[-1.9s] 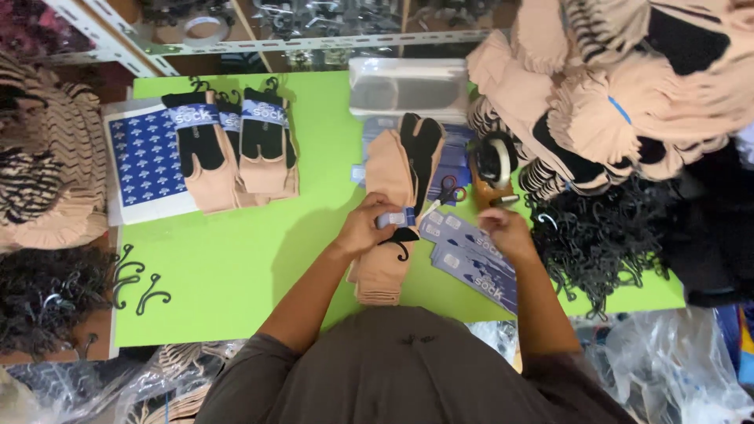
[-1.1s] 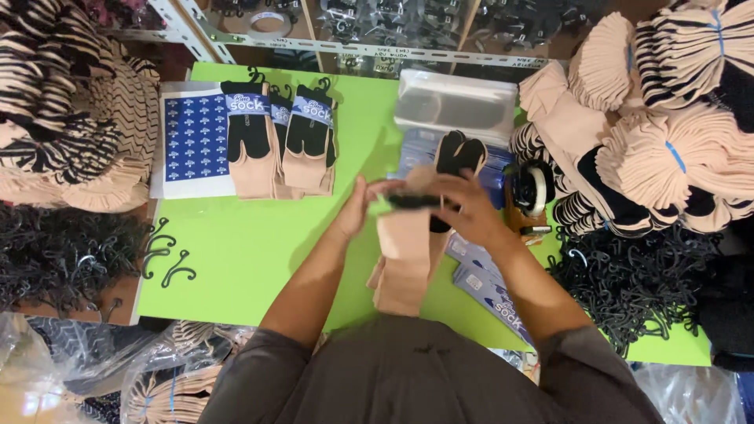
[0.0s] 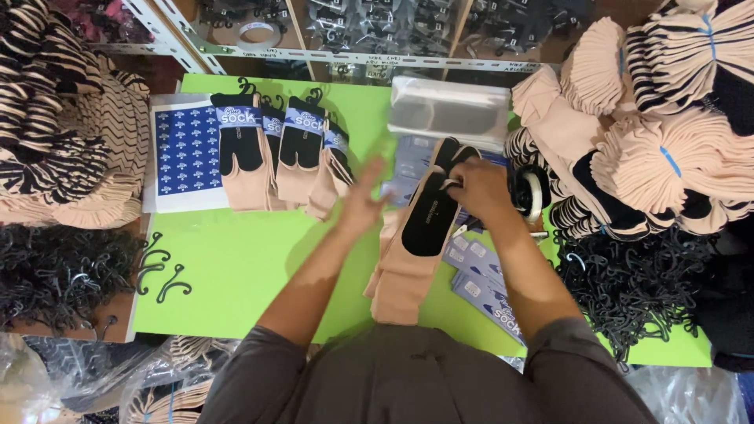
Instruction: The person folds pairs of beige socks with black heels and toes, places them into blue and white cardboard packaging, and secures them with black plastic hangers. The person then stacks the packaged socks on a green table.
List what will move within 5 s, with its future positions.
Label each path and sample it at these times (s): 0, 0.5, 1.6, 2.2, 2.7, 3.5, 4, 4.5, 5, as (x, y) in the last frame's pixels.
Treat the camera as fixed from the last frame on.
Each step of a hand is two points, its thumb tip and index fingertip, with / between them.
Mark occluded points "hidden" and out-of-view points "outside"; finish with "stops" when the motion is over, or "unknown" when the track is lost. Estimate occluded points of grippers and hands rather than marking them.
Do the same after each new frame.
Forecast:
beige and black sock pair: (424, 230) (435, 207) (417, 246) (423, 250) (426, 252) (433, 258) (433, 258) (433, 258) (419, 248)
black plastic hanger hook: hidden hidden hidden hidden (537, 259) (466, 229) (473, 231) (467, 207) hidden
black plastic hanger hook: hidden hidden hidden hidden hidden (464, 228) (474, 224) (437, 174) (376, 200)
black plastic hanger hook: hidden hidden hidden hidden hidden (474, 234) (478, 232) (474, 208) hidden
left hand: (396, 196)/(378, 157) (401, 262)/(409, 252) (408, 215)/(400, 202) (410, 216)/(402, 216) (404, 260)/(399, 261) (469, 237)/(471, 205) (483, 237)/(480, 230) (456, 211)/(463, 204) (420, 210)/(413, 195)
right hand: (446, 190)/(451, 179) (475, 116)/(479, 108) (544, 269)/(543, 253) (602, 223)/(596, 210) (523, 247)/(528, 244) (481, 223)/(472, 218) (492, 219)/(488, 212) (457, 213)/(477, 187) (439, 213)/(442, 202)

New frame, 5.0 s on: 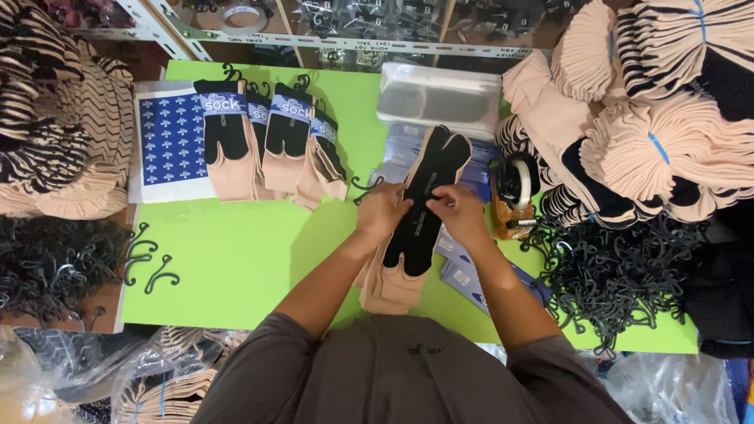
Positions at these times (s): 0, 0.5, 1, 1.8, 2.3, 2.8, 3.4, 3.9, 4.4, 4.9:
beige and black sock pair: (408, 238) (411, 236) (413, 240) (407, 250) (416, 258) (414, 267) (414, 267) (411, 262) (403, 248) (407, 249)
black plastic hanger hook: hidden hidden hidden (455, 214) (442, 204) (436, 198) (429, 190) (430, 189) stops
black plastic hanger hook: hidden hidden hidden (474, 205) (476, 252) stops
blue and white cardboard sock label: (464, 278) (464, 278) (464, 278) (464, 278) (464, 278) (464, 278) (464, 278) (464, 278) (482, 296) (482, 283)
left hand: (411, 200)/(405, 185) (418, 199)/(405, 192) (421, 199)/(406, 211) (410, 205)/(404, 211) (434, 219)/(424, 214) (440, 226)/(436, 217) (431, 222)/(421, 228) (425, 216)/(426, 208) (407, 202)/(406, 186) (431, 241)/(429, 207)
right hand: (431, 203)/(434, 192) (463, 199)/(463, 203) (467, 217)/(463, 206) (453, 219)/(464, 224) (460, 203)/(462, 194) (438, 210)/(439, 209) (436, 208)/(419, 208) (441, 206)/(428, 202) (472, 299)/(479, 272) (474, 255)/(470, 254)

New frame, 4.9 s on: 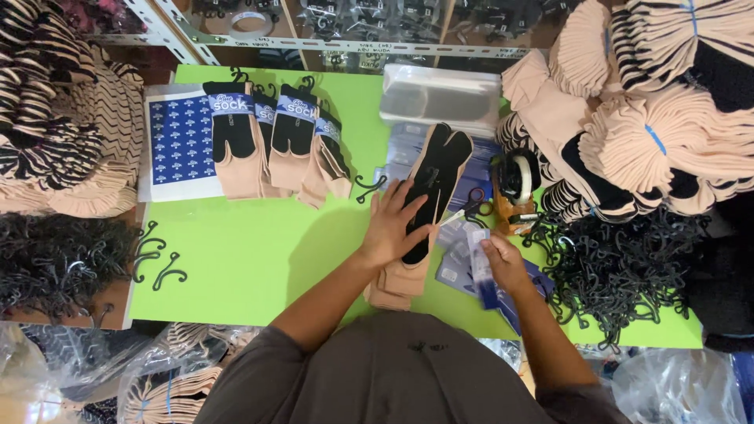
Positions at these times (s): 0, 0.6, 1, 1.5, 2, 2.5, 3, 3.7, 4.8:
beige and black sock pair: (410, 236) (405, 234) (404, 235) (408, 236) (418, 195) stops
black plastic hanger hook: (431, 177) (428, 175) (428, 174) (436, 174) (414, 262) stops
blue and white cardboard sock label: (483, 266) (411, 204) (411, 200) (410, 205) (402, 230) (403, 229) (408, 224) (414, 227) (415, 230)
left hand: (434, 233)/(431, 200) (385, 204)/(394, 199) (405, 203)/(393, 200) (404, 202)/(399, 192) (394, 231)/(408, 227) (400, 238)/(407, 227) (408, 234)/(413, 218) (410, 239)/(413, 224) (412, 235)/(416, 218)
right hand: (477, 247)/(472, 247) (434, 209)/(432, 202) (423, 207)/(442, 186) (429, 211)/(437, 190) (427, 244)/(412, 227) (446, 234)/(442, 221) (415, 242)/(419, 225) (514, 211)/(532, 203) (450, 228)/(453, 214)

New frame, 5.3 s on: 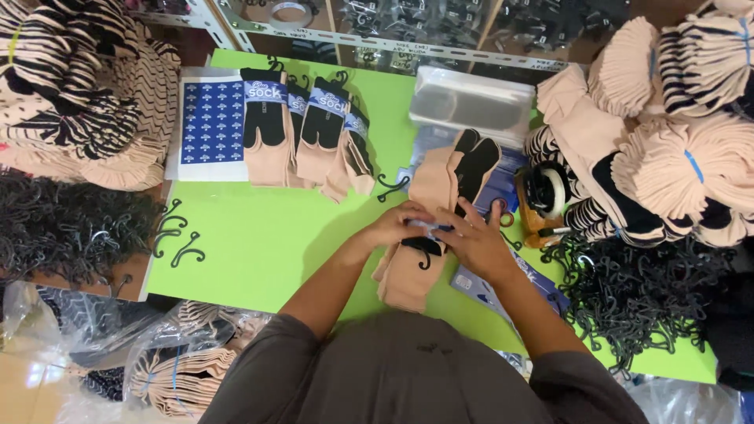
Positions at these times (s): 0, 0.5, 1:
beige and black sock pair: (432, 198) (425, 209) (322, 124)
black plastic hanger hook: (424, 259) (425, 235) (326, 49)
blue and white cardboard sock label: (429, 228) (422, 220) (323, 88)
left hand: (427, 228)/(432, 217) (402, 232)/(420, 210) (318, 118)/(308, 96)
right hand: (449, 237)/(437, 230) (449, 235)/(433, 217) (381, 159)/(384, 139)

